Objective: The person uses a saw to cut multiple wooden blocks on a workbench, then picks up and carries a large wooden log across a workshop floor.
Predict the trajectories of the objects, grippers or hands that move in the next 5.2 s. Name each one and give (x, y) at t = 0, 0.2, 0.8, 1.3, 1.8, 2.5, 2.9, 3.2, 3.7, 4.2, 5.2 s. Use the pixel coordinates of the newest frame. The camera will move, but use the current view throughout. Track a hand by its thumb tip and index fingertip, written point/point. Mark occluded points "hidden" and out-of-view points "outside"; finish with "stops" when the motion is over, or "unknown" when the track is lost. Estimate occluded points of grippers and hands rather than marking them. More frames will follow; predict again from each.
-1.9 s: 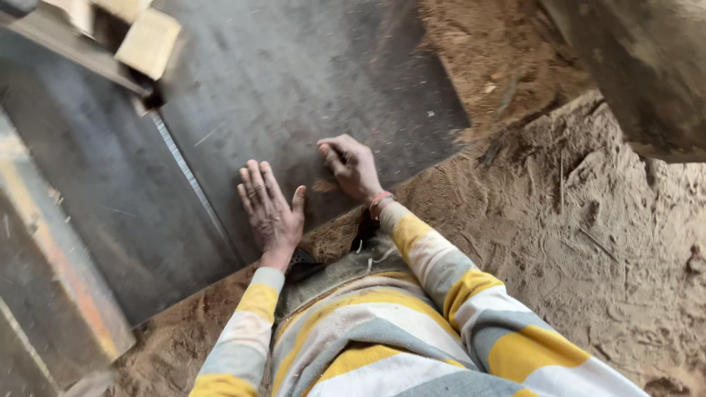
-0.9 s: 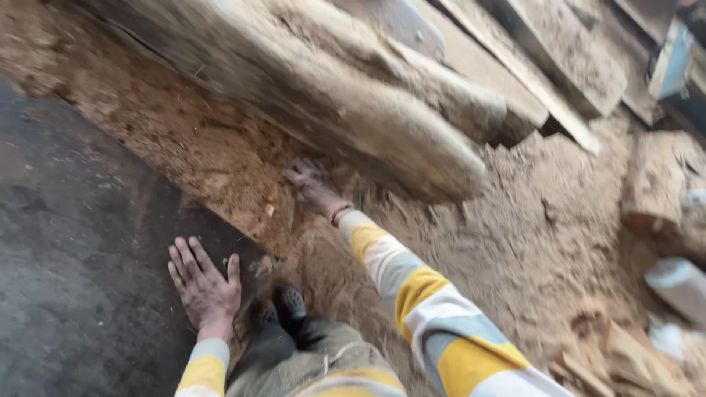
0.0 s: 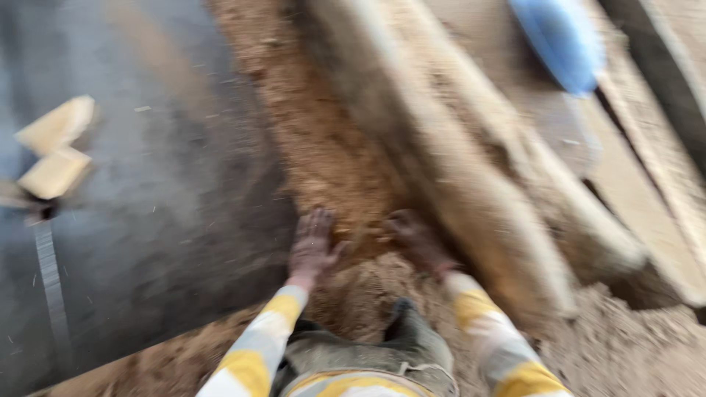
large half-sawn wooden log: (441, 143) (441, 143) (441, 143) (441, 143) (441, 143) (441, 143) (441, 143) (454, 125) (452, 130) (461, 133) (445, 136)
left hand: (347, 242)/(332, 207) (362, 237)/(335, 214) (518, 232)/(485, 195) (537, 160)/(479, 129) (544, 197)/(516, 156) (506, 202)/(469, 174) (494, 242)/(440, 229) (451, 278)/(436, 271) (448, 268)/(440, 256) (521, 263)/(439, 239) (436, 269)/(443, 266)
right hand: (394, 241)/(384, 223) (394, 233)/(389, 227) (527, 216)/(558, 185) (540, 215)/(559, 191) (550, 231)/(560, 185) (548, 224)/(551, 171) (554, 213)/(551, 169) (571, 203)/(557, 184) (578, 200)/(559, 198) (578, 196)/(553, 207) (573, 194)/(553, 204)

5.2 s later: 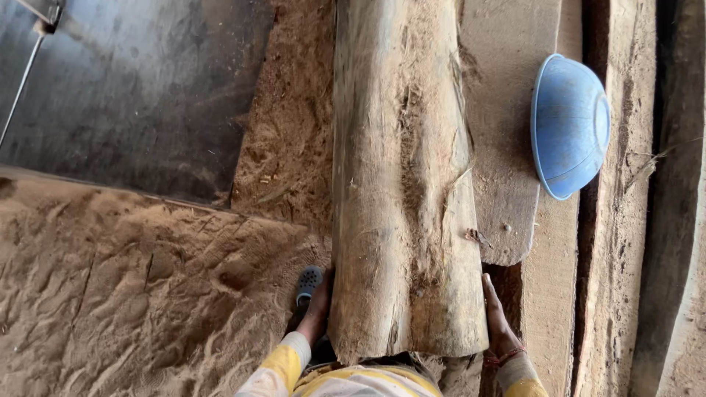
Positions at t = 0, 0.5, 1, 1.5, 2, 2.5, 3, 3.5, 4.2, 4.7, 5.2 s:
large half-sawn wooden log: (405, 160) (402, 163) (341, 191) (210, 233) (238, 205) (210, 225) (273, 229) (362, 185) (357, 163) (322, 175) (155, 206)
left hand: (329, 268)/(345, 272) (335, 277)/(355, 285) (291, 298)/(312, 305) (196, 299)/(207, 264) (219, 331)/(167, 263) (199, 332)/(151, 262) (349, 348)/(311, 269) (278, 320)/(280, 322) (294, 322)/(310, 315) (279, 295)/(300, 294) (109, 345)/(147, 338)
right hand: (489, 280)/(476, 280) (502, 278)/(491, 283) (444, 314)/(441, 341) outside/(314, 348) (248, 368)/(248, 319) (257, 308)/(279, 277) (391, 334)/(383, 324) (467, 305)/(466, 295) (460, 287)/(451, 284) (429, 280)/(413, 286) (278, 319)/(270, 314)

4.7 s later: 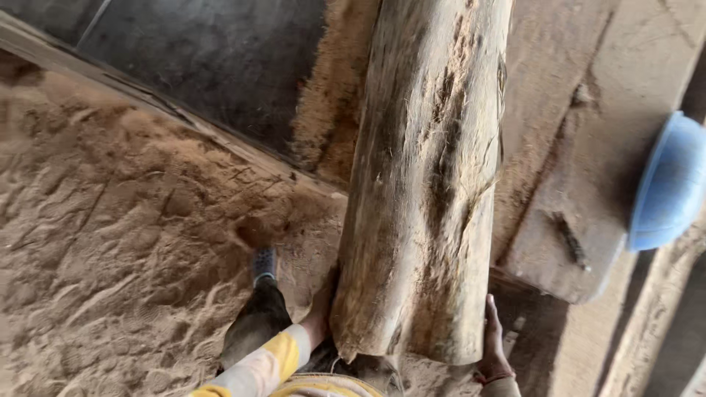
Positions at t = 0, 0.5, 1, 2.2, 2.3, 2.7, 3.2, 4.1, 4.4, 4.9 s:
large half-sawn wooden log: (425, 165) (293, 150) (215, 154) (197, 178) (185, 181) (108, 214) (1, 314) outside outside outside
left hand: (333, 270)/(346, 273) (160, 276)/(192, 278) (69, 273)/(105, 272) (93, 255)/(130, 260) (88, 254)/(128, 259) (16, 268)/(63, 263) outside outside outside outside
right hand: (490, 296)/(462, 296) (338, 295)/(321, 287) (257, 319)/(247, 310) (241, 318)/(249, 303) (232, 320)/(247, 305) (158, 349)/(187, 324) outside outside outside outside

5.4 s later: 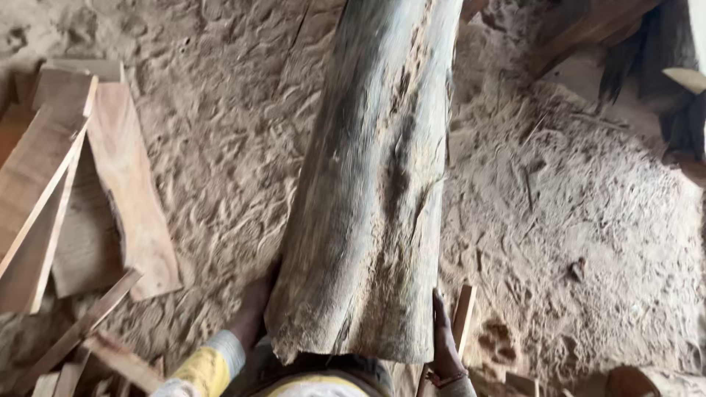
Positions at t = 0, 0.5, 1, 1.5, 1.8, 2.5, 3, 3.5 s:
large half-sawn wooden log: (375, 171) (343, 209) (368, 204) (345, 245) (356, 258) (379, 197) (386, 188) (388, 223)
left hand: (273, 261)/(288, 270) (229, 326)/(243, 334) (268, 286)/(283, 292) (265, 336)/(278, 340) (255, 374)/(270, 377) (287, 300)/(298, 311) (293, 283)/(308, 291) (303, 282)/(322, 288)
right hand: (440, 296)/(427, 289) (412, 361)/(408, 351) (433, 313)/(411, 306) (439, 362)/(423, 346) (432, 392)/(427, 374) (450, 321)/(436, 317) (450, 305)/(427, 299) (454, 303)/(434, 294)

